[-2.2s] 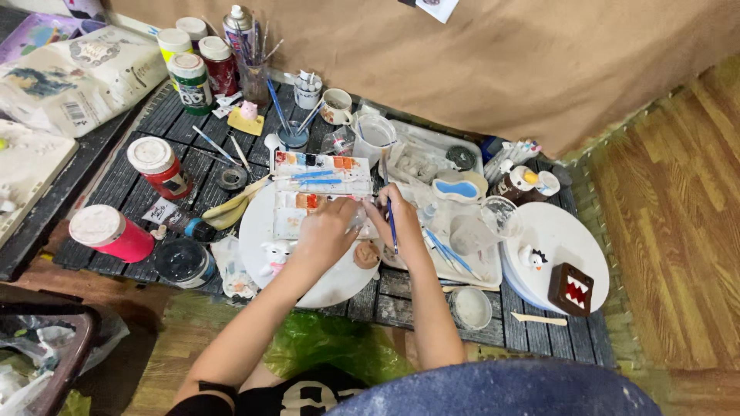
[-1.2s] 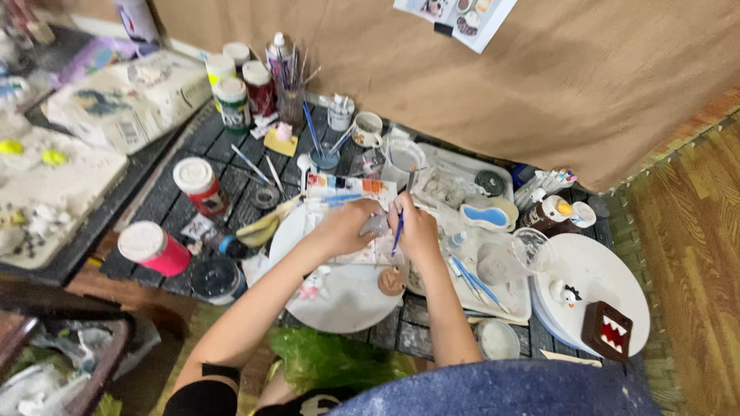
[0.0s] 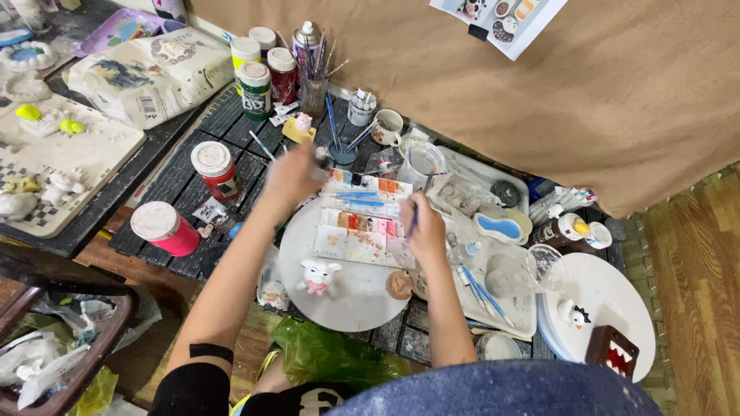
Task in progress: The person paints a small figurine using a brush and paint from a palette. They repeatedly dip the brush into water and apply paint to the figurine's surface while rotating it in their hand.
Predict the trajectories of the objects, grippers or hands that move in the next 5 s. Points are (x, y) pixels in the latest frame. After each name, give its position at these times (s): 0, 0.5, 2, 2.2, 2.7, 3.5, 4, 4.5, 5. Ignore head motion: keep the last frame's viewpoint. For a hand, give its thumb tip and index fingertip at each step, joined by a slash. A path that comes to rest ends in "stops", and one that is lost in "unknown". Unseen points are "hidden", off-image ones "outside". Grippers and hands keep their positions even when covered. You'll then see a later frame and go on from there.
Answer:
blue-handled paintbrush: (419, 206) (454, 242) (472, 317) (479, 321) (482, 318) (438, 306) (446, 307) (448, 314) (440, 319)
small round tan figurine: (399, 284) (399, 284) (401, 283) (396, 283) (378, 301) (367, 295) stops
small paint bottle with black and red label: (320, 161) hidden (245, 182) stops
left hand: (318, 174)/(309, 153) (284, 180)/(271, 156) (402, 299)/(406, 257) (402, 303)/(396, 259) (361, 297)/(387, 283) (351, 285)/(375, 286) (351, 292)/(374, 278) stops
right hand: (401, 205)/(410, 204) (456, 231)/(445, 228) (472, 309)/(463, 300) (473, 315)/(471, 305) (490, 316)/(481, 312) (437, 303)/(430, 301) (444, 302)/(438, 301) (441, 310)/(434, 310) (435, 315)/(427, 314)

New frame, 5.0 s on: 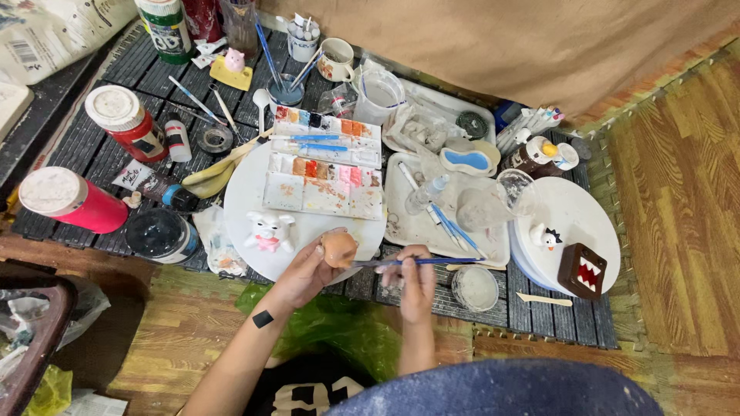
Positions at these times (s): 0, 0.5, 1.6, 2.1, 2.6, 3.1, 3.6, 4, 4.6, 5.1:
blue-handled paintbrush: (414, 261) (410, 264) (397, 296) (402, 297) (429, 281) (405, 297) (428, 249) (439, 248) (427, 253) (424, 241)
small round tan figurine: (339, 248) (339, 249) (339, 246) (341, 246) (341, 248) (340, 249) (341, 249) (348, 257) stops
left hand: (319, 245)/(342, 232) (318, 245)/(344, 234) (317, 238)/(342, 241) (320, 238)/(344, 239) (320, 240)/(344, 238) (324, 244)/(342, 234) (327, 248)/(341, 233) (341, 270)/(343, 236) (345, 276)/(344, 240) (344, 279)/(343, 241)
right hand: (408, 258)/(401, 259) (400, 261)/(392, 262) (382, 289)/(378, 288) (383, 289)/(380, 289) (405, 273)/(399, 267) (382, 288)/(382, 282) (414, 249)/(414, 244) (423, 244)/(423, 242) (410, 255)/(408, 254) (412, 242)/(407, 243)

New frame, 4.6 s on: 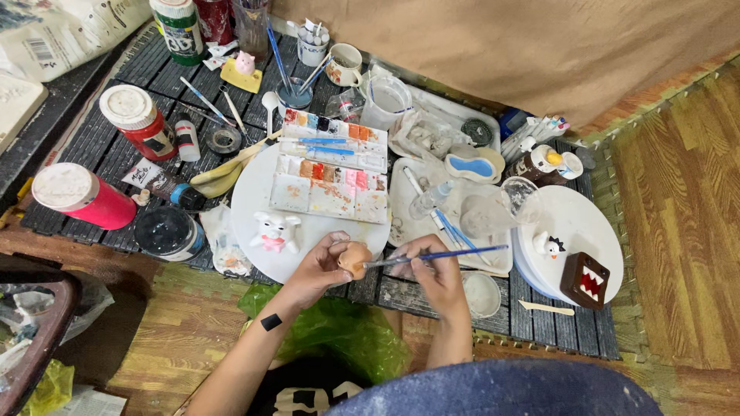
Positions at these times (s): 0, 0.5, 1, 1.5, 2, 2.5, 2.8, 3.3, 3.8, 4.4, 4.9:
blue-handled paintbrush: (431, 255) (428, 244) (424, 255) (422, 251) (426, 198) (411, 162) (405, 165) (426, 277) (416, 290) (400, 307) (401, 298)
small round tan figurine: (355, 260) (353, 263) (343, 255) (339, 255) (337, 253) (337, 252) (336, 252) (338, 250) stops
left hand: (349, 277)/(348, 241) (348, 280)/(347, 242) (327, 249)/(347, 236) (322, 252)/(342, 239) (317, 247)/(340, 239) (315, 247)/(340, 238) (316, 248)/(340, 235) (332, 257)/(334, 236) (327, 252)/(329, 231) (326, 250)/(328, 234) (338, 262)/(331, 238)
right hand: (414, 258)/(412, 256) (416, 245)/(411, 246) (409, 255)/(402, 257) (409, 246)/(401, 250) (424, 197)/(420, 191) (404, 158)/(407, 152) (398, 161)/(400, 156) (435, 270)/(425, 271) (413, 284)/(410, 280) (396, 306)/(395, 297) (389, 287)/(388, 281)

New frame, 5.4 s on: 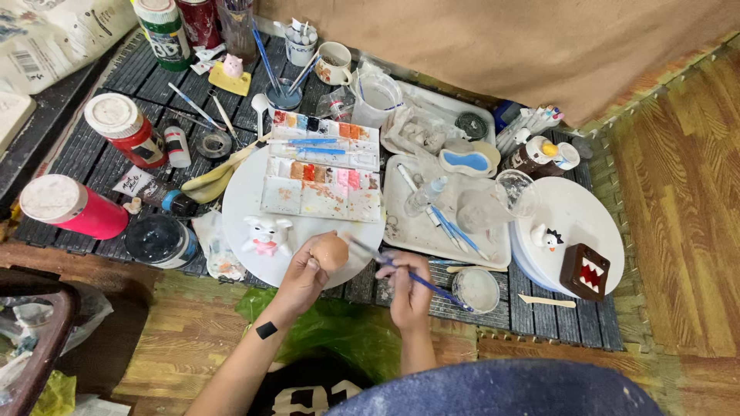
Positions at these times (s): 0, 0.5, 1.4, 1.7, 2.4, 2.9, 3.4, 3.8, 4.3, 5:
blue-handled paintbrush: (407, 273) (403, 297) (407, 264) (411, 244) (411, 216) (428, 226) (415, 260) (428, 238) (435, 243) (425, 251)
small round tan figurine: (330, 252) (325, 250) (328, 252) (343, 257) (349, 263) (351, 271) (353, 272) (350, 273) (347, 268) (319, 259)
left hand: (315, 257)/(331, 235) (302, 250)/(327, 234) (310, 252)/(331, 241) (341, 273)/(339, 240) (348, 285)/(348, 247) (348, 297)/(349, 251) (351, 296)/(352, 251) (349, 298)/(350, 253) (344, 293)/(345, 249) (299, 262)/(329, 243)
right hand: (401, 268)/(396, 264) (395, 287)/(388, 283) (405, 261)/(404, 254) (405, 241)/(396, 246) (404, 214)/(396, 223) (427, 219)/(418, 225) (404, 258)/(397, 261) (422, 232)/(415, 237) (427, 236)/(419, 239) (428, 248)/(423, 248)

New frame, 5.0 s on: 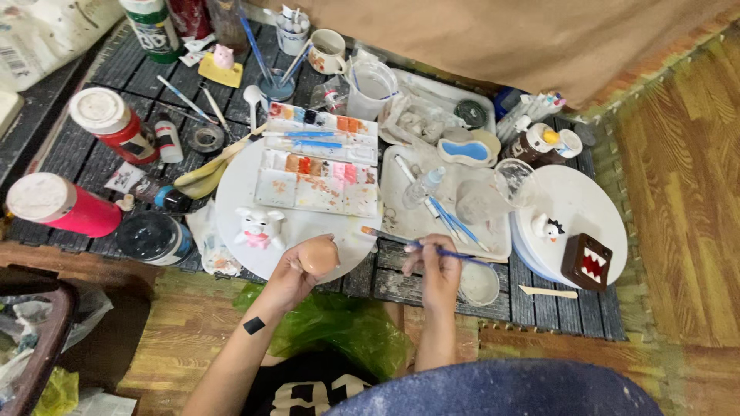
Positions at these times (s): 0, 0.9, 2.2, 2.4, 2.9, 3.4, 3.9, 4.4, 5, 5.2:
blue-handled paintbrush: (425, 247) (422, 274) (427, 284) (413, 282) (415, 275) (390, 300) (376, 303) (375, 312) (384, 305) (384, 306)
left hand: (298, 259)/(328, 239) (278, 250)/(325, 251) (312, 272)/(300, 241) (325, 277)/(301, 244) (330, 279)/(301, 246) (327, 270)/(306, 244) (323, 270)/(307, 242) (322, 269)/(302, 238) stops
right hand: (429, 243)/(423, 244) (412, 260)/(409, 260) (425, 285)/(410, 280) (403, 280)/(395, 275) (407, 269)/(400, 264) (360, 285)/(360, 281) (359, 289)/(356, 284) (357, 300)/(358, 295) (369, 295)/(364, 288) (368, 296)/(364, 290)

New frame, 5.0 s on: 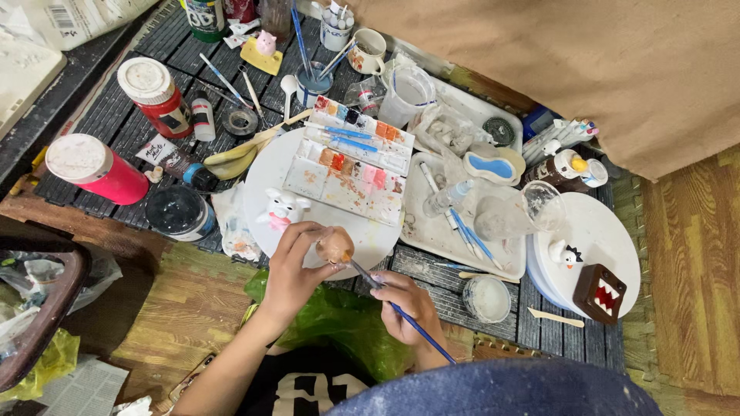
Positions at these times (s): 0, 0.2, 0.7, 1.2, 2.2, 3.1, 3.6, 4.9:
blue-handled paintbrush: (399, 310) (399, 311) (399, 310) (408, 309) (419, 305) (408, 304) (429, 287) (417, 289)
left hand: (340, 265)/(328, 230) (342, 265)/(328, 230) (341, 267)/(328, 233) (343, 267)/(329, 233) (341, 271)/(331, 236) (340, 271)/(333, 243) (337, 270)/(332, 242) (308, 237)/(341, 240)
right hand: (384, 297)/(380, 290) (384, 298)/(381, 292) (382, 298)/(381, 291) (384, 294)/(382, 289) (396, 290)/(394, 285) (383, 288)/(384, 285) (408, 274)/(403, 271) (404, 281)/(404, 277)

